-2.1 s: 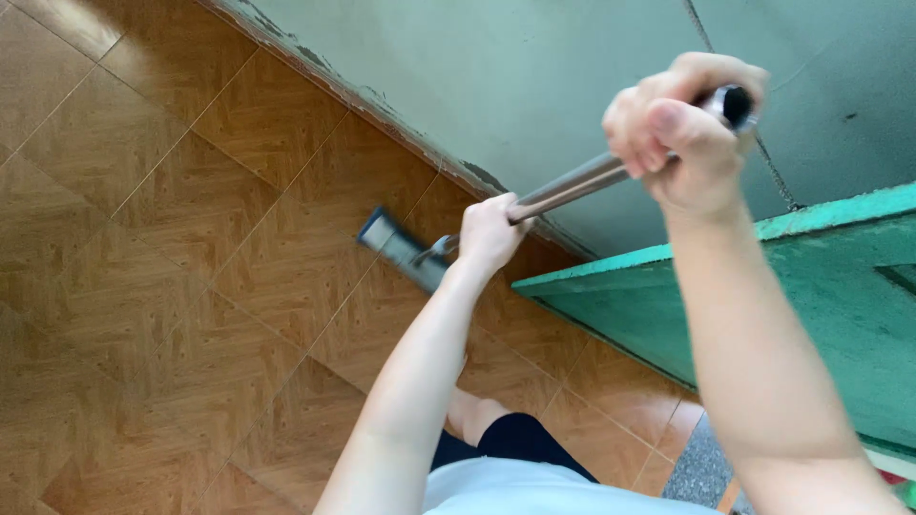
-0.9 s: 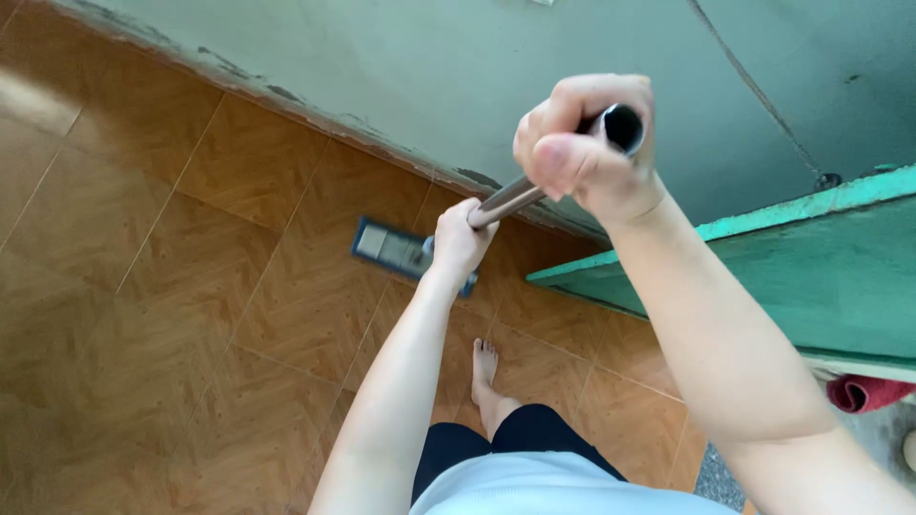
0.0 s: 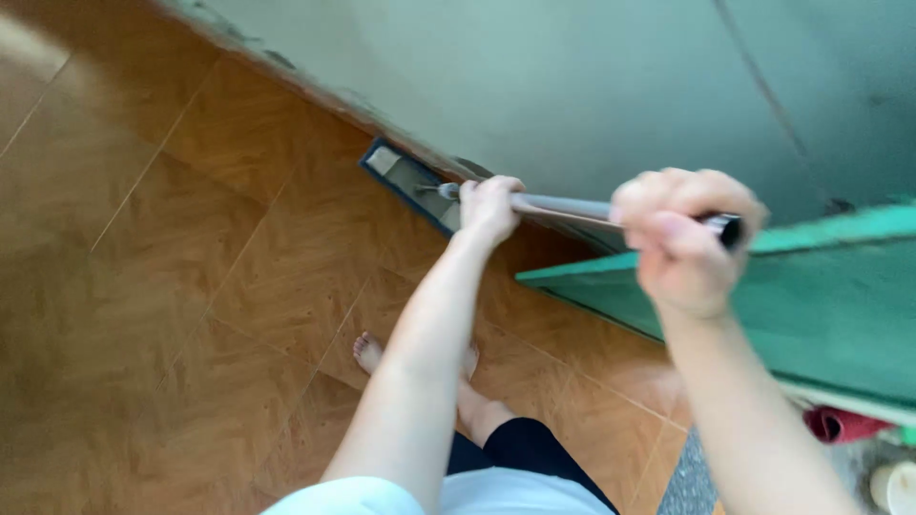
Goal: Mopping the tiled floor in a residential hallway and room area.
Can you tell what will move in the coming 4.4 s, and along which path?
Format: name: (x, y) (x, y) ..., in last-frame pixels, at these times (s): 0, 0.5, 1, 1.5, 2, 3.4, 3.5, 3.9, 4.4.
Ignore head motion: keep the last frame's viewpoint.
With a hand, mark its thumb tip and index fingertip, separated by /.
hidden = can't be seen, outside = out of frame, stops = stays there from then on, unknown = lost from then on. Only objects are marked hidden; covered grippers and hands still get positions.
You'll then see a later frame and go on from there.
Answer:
flat mop with metal handle and blue head: (518, 203) (392, 229) (291, 268) (337, 138) (173, 184) (610, 200) (618, 198) (708, 146) (707, 228)
left hand: (514, 206)/(522, 188) (423, 222)/(413, 225) (332, 269)/(325, 268) (374, 153)/(377, 146) (245, 193)/(234, 193) (612, 247)/(618, 242) (622, 246)/(630, 243) (635, 121)/(648, 137) (677, 234)/(668, 243)
right hand: (668, 224)/(669, 239) (493, 154)/(512, 176) (298, 211)/(310, 220) (364, 111)/(375, 139) (154, 85)/(188, 116) (675, 137)/(685, 164) (682, 143)/(694, 164) (710, 100)/(717, 113) (708, 199)/(717, 209)

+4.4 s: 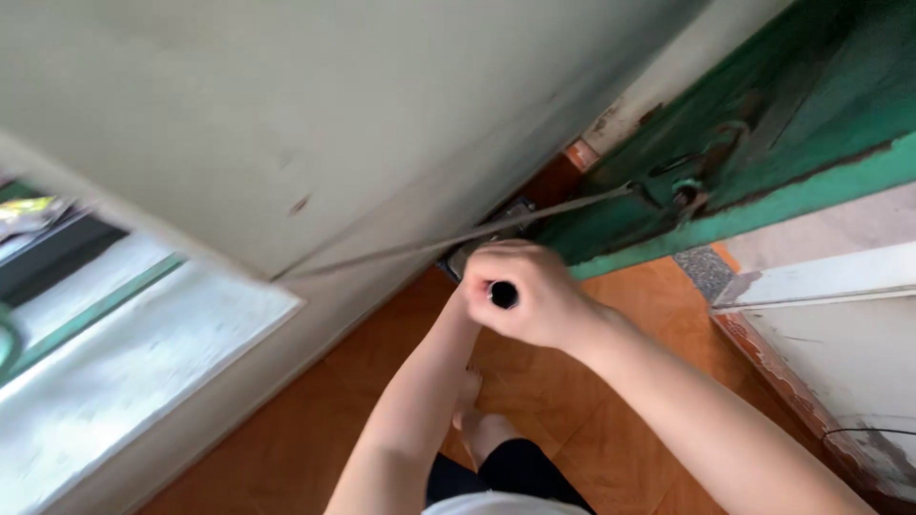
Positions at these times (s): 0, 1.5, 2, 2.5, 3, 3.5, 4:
flat mop with metal handle and blue head: (490, 272) (635, 282) (625, 229) (540, 314) (543, 316) (606, 319) (782, 241)
green metal door: (751, 157) (751, 157) (907, 69) (708, 47) (681, 74) (516, 153) (516, 153)
left hand: (478, 276)/(483, 282) (625, 264)/(614, 268) (643, 237)/(624, 254) (559, 305)/(553, 332) (561, 307)/(553, 330) (574, 317)/(563, 310) (717, 248)/(714, 247)
right hand: (467, 300)/(483, 298) (734, 307)/(731, 232) outside (742, 83)/(760, 40) (640, 102)/(661, 61) (728, 225)/(737, 249) outside

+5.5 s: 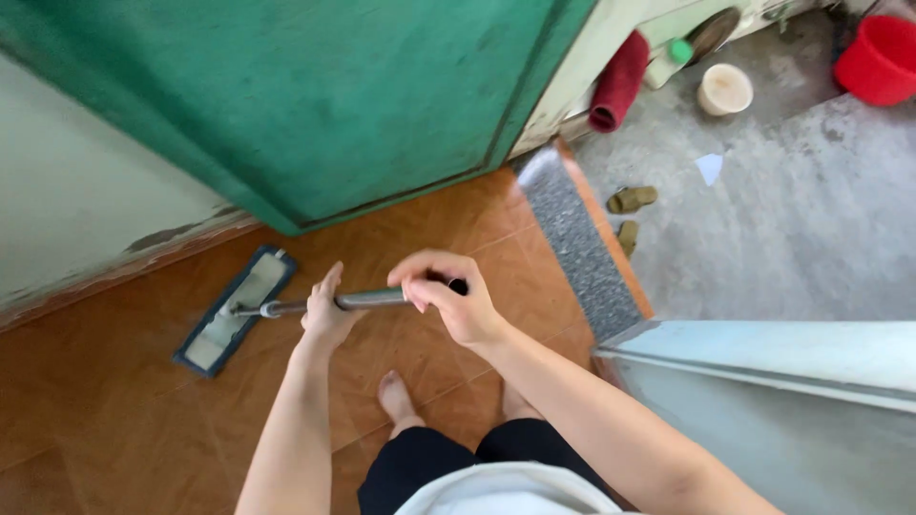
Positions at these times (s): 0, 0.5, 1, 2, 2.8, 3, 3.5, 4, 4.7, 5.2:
flat mop with metal handle and blue head: (346, 300) (714, 261) (743, 263) (402, 367) (791, 258) (732, 259) (322, 416) outside outside outside
left hand: (362, 307)/(339, 264) (684, 278)/(693, 253) (716, 266)/(705, 266) (409, 351)/(406, 333) (748, 263)/(745, 263) (706, 263)/(698, 267) (339, 358)/(338, 351) outside (62, 353)/(77, 365) outside
right hand: (418, 272)/(407, 273) outside outside (508, 351)/(501, 355) outside outside (428, 476)/(427, 461) outside outside outside

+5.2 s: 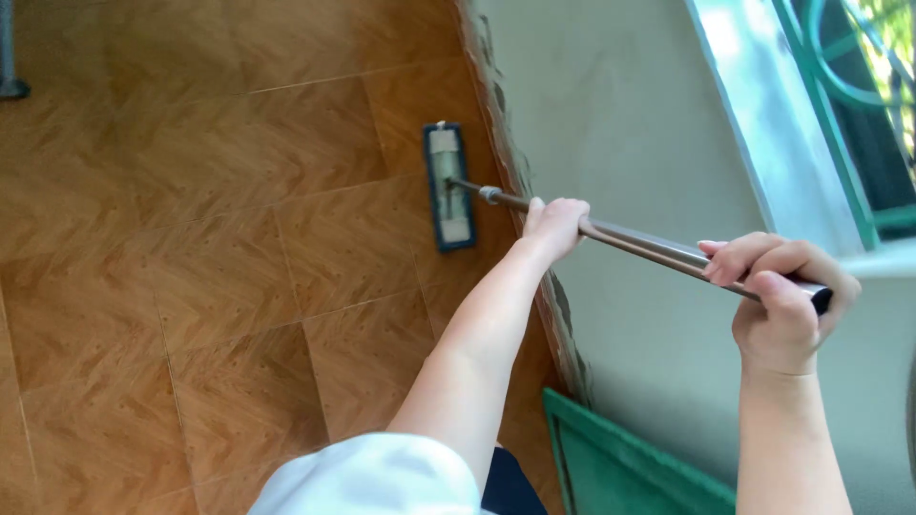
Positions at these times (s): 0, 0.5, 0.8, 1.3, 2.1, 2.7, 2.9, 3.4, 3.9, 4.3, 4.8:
flat mop with metal handle and blue head: (590, 227) (243, 275) (129, 421) (237, 247) (96, 333) (217, 259) (263, 228) (49, 361) outside outside outside
left hand: (580, 229)/(580, 231) (286, 249)/(283, 260) (190, 372)/(185, 393) (291, 215)/(290, 239) (179, 302)/(177, 318) (274, 246)/(279, 257) (308, 214)/(311, 218) (132, 307)/(132, 302) outside outside outside
right hand: (762, 281)/(746, 292) (307, 263)/(320, 273) (136, 380)/(150, 394) (280, 152)/(292, 201) (48, 224)/(101, 246) (252, 164)/(274, 197) (327, 241)/(348, 259) outside/(41, 397) outside outside outside

